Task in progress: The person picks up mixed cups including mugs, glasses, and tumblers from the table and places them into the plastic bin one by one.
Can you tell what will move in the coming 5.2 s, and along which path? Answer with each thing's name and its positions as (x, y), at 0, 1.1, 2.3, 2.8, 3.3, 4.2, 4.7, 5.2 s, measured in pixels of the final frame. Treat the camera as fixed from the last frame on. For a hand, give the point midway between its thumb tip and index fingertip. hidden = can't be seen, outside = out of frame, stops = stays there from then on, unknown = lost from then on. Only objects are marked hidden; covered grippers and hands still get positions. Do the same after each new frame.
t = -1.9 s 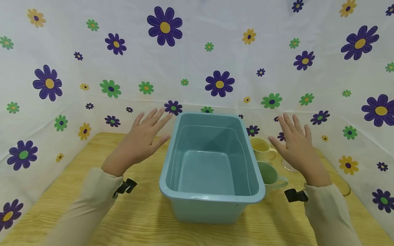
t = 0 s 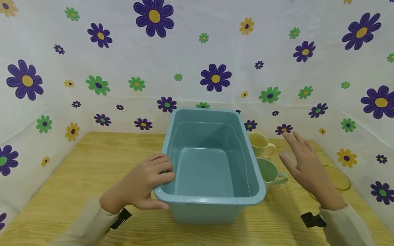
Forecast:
pale green mug: (267, 174) (267, 174) (267, 174) (267, 173) (269, 176) (273, 180) (274, 181) (277, 182)
left hand: (168, 191) (173, 196) stops
right hand: (269, 143) (275, 149) (274, 164) (271, 167) unknown

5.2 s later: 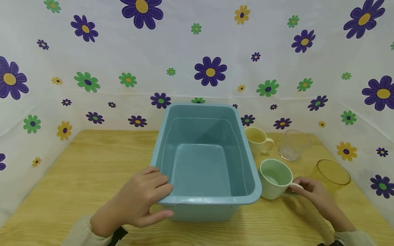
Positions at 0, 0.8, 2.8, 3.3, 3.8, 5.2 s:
pale green mug: (275, 179) (274, 178) hidden hidden (273, 175) (270, 171)
right hand: (278, 184) (266, 170) unknown

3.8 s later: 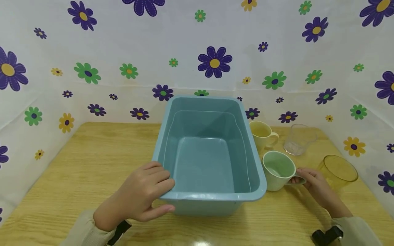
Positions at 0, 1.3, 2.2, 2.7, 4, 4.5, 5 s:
pale green mug: (278, 171) (274, 167) (277, 171) (277, 170) (287, 147) (293, 131) (286, 111)
right hand: (283, 171) (287, 169) (287, 170) (282, 164) (304, 146) (313, 130) (313, 108)

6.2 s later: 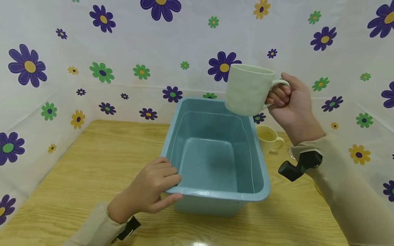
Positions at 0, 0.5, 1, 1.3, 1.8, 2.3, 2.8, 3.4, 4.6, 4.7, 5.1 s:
pale green mug: (249, 90) (227, 86) (211, 94) (211, 98) (206, 109) (200, 122) (198, 123) (201, 129) (198, 136) (197, 135) (195, 135)
right hand: (274, 84) (251, 83) (232, 91) (231, 95) (225, 101) (212, 106) (206, 109) (204, 117) (201, 128) (201, 130) (200, 131)

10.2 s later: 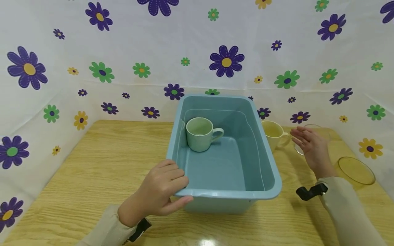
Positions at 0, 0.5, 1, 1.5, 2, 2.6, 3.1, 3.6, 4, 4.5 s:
right hand: (288, 128) (277, 126) (273, 132) (276, 134) (271, 138) (272, 140) (275, 140) (273, 139) (277, 139) (283, 135)

